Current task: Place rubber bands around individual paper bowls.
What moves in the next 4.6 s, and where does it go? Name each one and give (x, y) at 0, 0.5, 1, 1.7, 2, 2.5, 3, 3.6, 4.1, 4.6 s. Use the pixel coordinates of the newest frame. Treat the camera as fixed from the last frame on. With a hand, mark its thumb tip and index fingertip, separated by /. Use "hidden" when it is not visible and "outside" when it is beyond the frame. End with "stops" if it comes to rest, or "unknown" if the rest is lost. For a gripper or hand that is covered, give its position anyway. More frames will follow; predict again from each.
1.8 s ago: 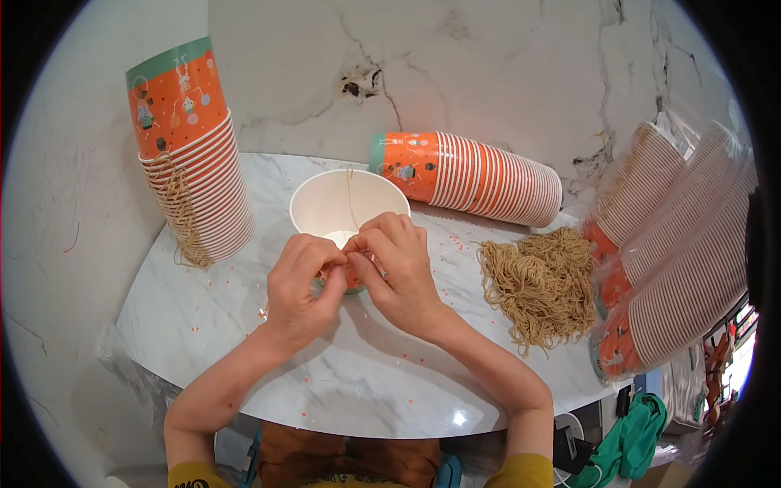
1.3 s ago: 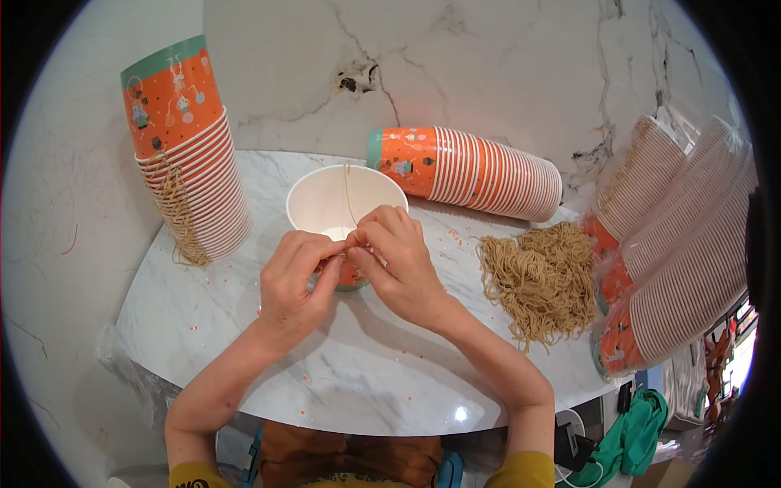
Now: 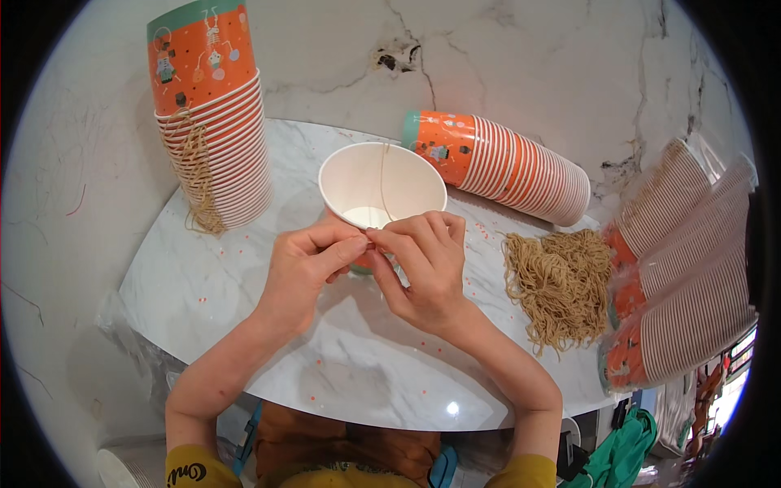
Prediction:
tan elastic string: (384, 198) (393, 214) (396, 216) (384, 207) (391, 213) (399, 217) (395, 219) (398, 207) (406, 206) (396, 201)
left hand: (358, 242)/(367, 246) (374, 258)/(385, 246) (363, 246)/(376, 237) (347, 238)/(354, 233) (343, 237)/(350, 230) (337, 223)/(339, 215) (336, 216)/(337, 211) (359, 256)/(373, 232) (366, 255)/(374, 249) (359, 244)/(356, 241)
right hand: (375, 252)/(378, 236) (399, 264)/(397, 251) (391, 269)/(391, 257) (394, 257)/(392, 251) (390, 256)/(391, 252) (393, 257)/(390, 252) (390, 266)/(386, 257) (393, 253)/(394, 237) (404, 251)/(405, 238) (383, 257)/(379, 224)

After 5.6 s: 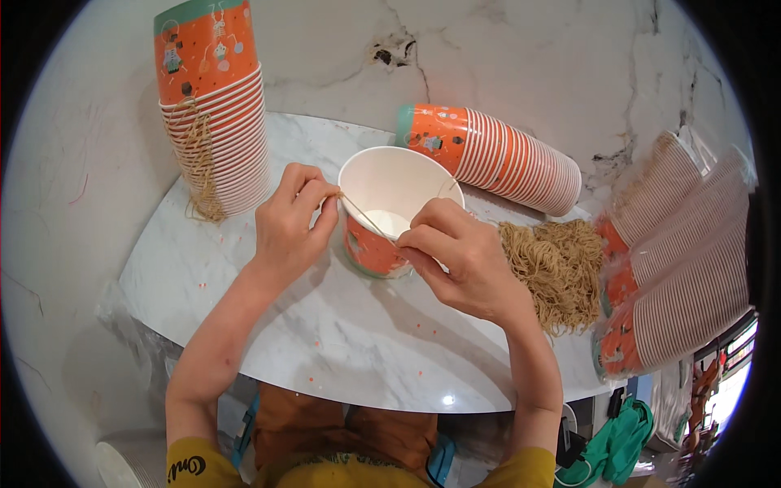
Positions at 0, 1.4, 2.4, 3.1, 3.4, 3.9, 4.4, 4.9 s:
orange paper bowl: (395, 210) (381, 193) (337, 163) (358, 141) (395, 132) (363, 82) outside (207, 5)
tan elastic string: (381, 232) (372, 205) (322, 162) (298, 172) (325, 177) (240, 115) (161, 62) (186, 62)
left hand: (329, 200)/(332, 193) (319, 192)/(320, 189) (306, 172)/(307, 166) (304, 176)/(313, 164) (329, 188)/(339, 175) (257, 129)/(263, 118) (129, 48)/(134, 44) (156, 55)/(159, 60)
right hand: (415, 256)/(413, 247) (439, 243)/(421, 240) (443, 224)/(431, 200) (405, 223)/(392, 239) (432, 198)/(414, 203) (423, 135)/(409, 140) outside (259, 11)/(254, 30)

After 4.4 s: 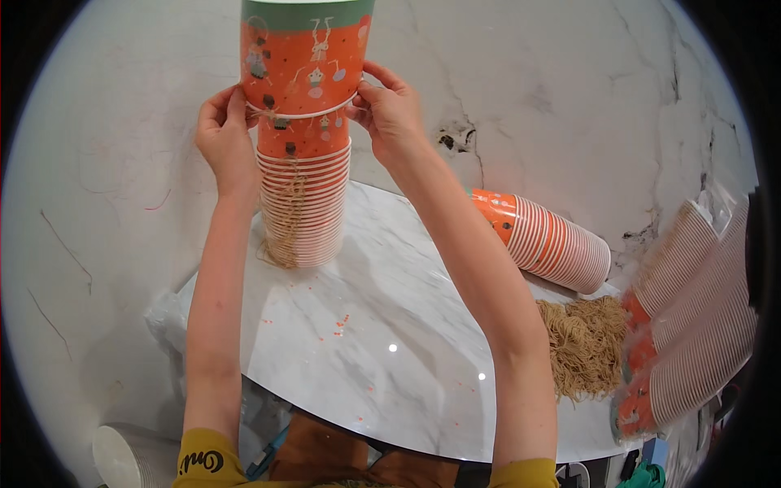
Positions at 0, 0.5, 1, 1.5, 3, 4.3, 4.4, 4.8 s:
orange paper bowl: (305, 55) (301, 68) (302, 104) (302, 106) (369, 95) (374, 100) stops
tan elastic string: (266, 115) (281, 118) (291, 154) (289, 159) (351, 129) hidden hidden hidden
tall stack of paper bowls with strings: (303, 192) (303, 192) (303, 192) (303, 193) (361, 156) stops
orange paper bowl: (492, 215) (492, 215) (492, 215) (492, 215) (492, 215) (475, 219) (461, 215) (441, 216)
left hand: (236, 90)/(240, 87) (255, 103)/(256, 109) (269, 144)/(269, 151) (300, 201)/(253, 182) (341, 205)/(322, 170) (436, 214)/(432, 216) (423, 212)/(420, 214) (386, 222)/(383, 224)
right hand: (357, 79)/(357, 63) (350, 88)/(342, 103) (350, 125)/(342, 126) (350, 137)/(346, 129) (465, 275)/(460, 273) (500, 254)/(513, 230) (499, 254)/(512, 230) (498, 262)/(510, 232)

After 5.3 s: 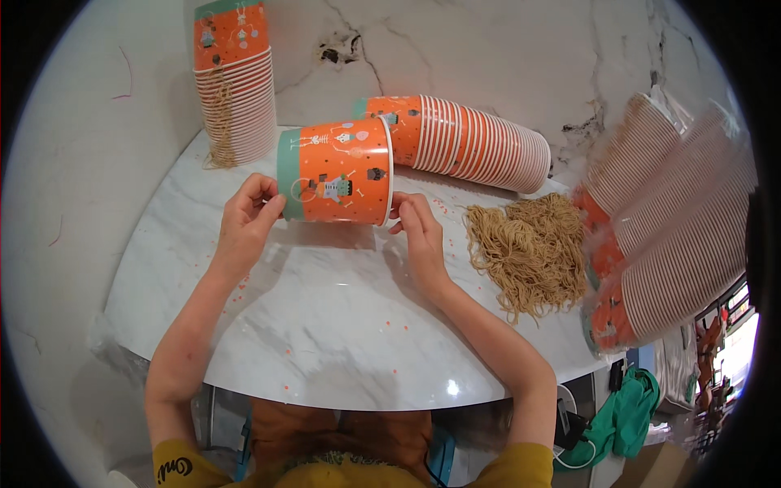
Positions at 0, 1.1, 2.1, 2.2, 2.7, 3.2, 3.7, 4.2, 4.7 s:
orange paper bowl: (337, 171) (283, 197) (317, 201) (303, 196) (293, 195) (294, 195) (300, 197) (311, 189) (306, 189)
left hand: (283, 196)/(280, 199) (308, 238)/(307, 218) (305, 232)/(304, 211) (311, 240)/(310, 219) (326, 252)/(327, 234) (326, 254)/(328, 236) (327, 256)/(326, 243) (296, 222)/(319, 195) (324, 261)/(343, 243)
right hand: (394, 209)/(390, 196) (344, 252)/(340, 213) (356, 253)/(334, 214) (353, 256)/(331, 212) (345, 245)/(355, 215) (351, 237)/(357, 218) (354, 228)/(363, 216) (459, 226)/(462, 223) (451, 242)/(455, 238)

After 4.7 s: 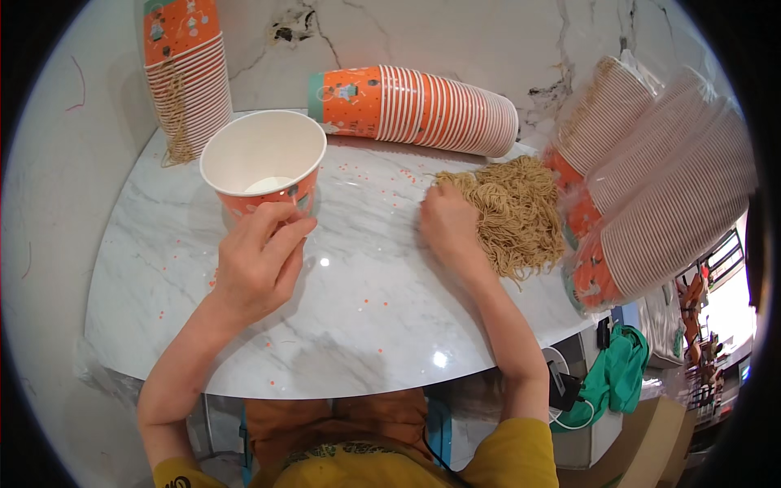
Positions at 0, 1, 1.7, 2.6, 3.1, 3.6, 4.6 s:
orange paper bowl: (265, 168) (265, 168) (265, 168) (264, 176) (265, 181) (256, 189) (246, 187)
tan elastic string: hidden (425, 242) (413, 233) (399, 249) (400, 248) (412, 245) (398, 227)
left hand: (289, 244)/(306, 222) (336, 268)/(345, 274) (291, 245)/(294, 239) (258, 203)/(265, 189) (271, 206)/(278, 192) (282, 194)/(289, 194) (238, 185)/(237, 179)
right hand: (419, 211)/(423, 206) (345, 252)/(338, 254) (298, 240)/(293, 216) (297, 206)/(306, 209) (301, 199)/(309, 207) (299, 203)/(304, 209) (306, 214)/(298, 218)

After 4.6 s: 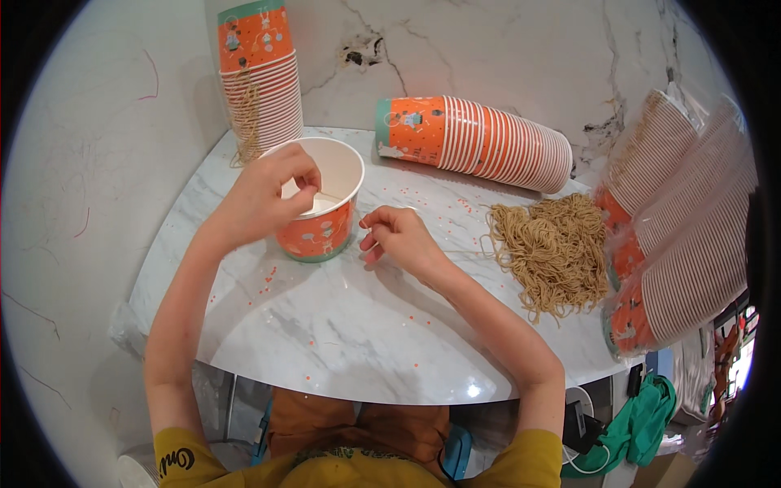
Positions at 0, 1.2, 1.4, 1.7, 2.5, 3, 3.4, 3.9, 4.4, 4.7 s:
orange paper bowl: (312, 198) (358, 183) (363, 179) (363, 179) (345, 181) (340, 179) (333, 183) stops
tan elastic string: (449, 251) (335, 292) (336, 290) (336, 289) (336, 287) (332, 281) (337, 281) (339, 283) (349, 293) (348, 294)
left hand: (306, 195)/(305, 189) (312, 200)/(313, 176) (335, 215)/(332, 195) (353, 217)/(353, 214) (333, 218)/(336, 217) (336, 220)/(337, 220) (319, 208)/(316, 207) (314, 213)/(309, 205) (317, 212)/(318, 188) (320, 217)/(320, 208)
right hand: (365, 230)/(357, 233) (343, 233)/(339, 241) (346, 232)/(344, 241) (345, 237)/(345, 242) (349, 245)/(350, 234) (340, 230)/(339, 223) (333, 211)/(334, 204) (329, 204)/(328, 200) (340, 204)/(341, 197) (343, 208)/(344, 203)

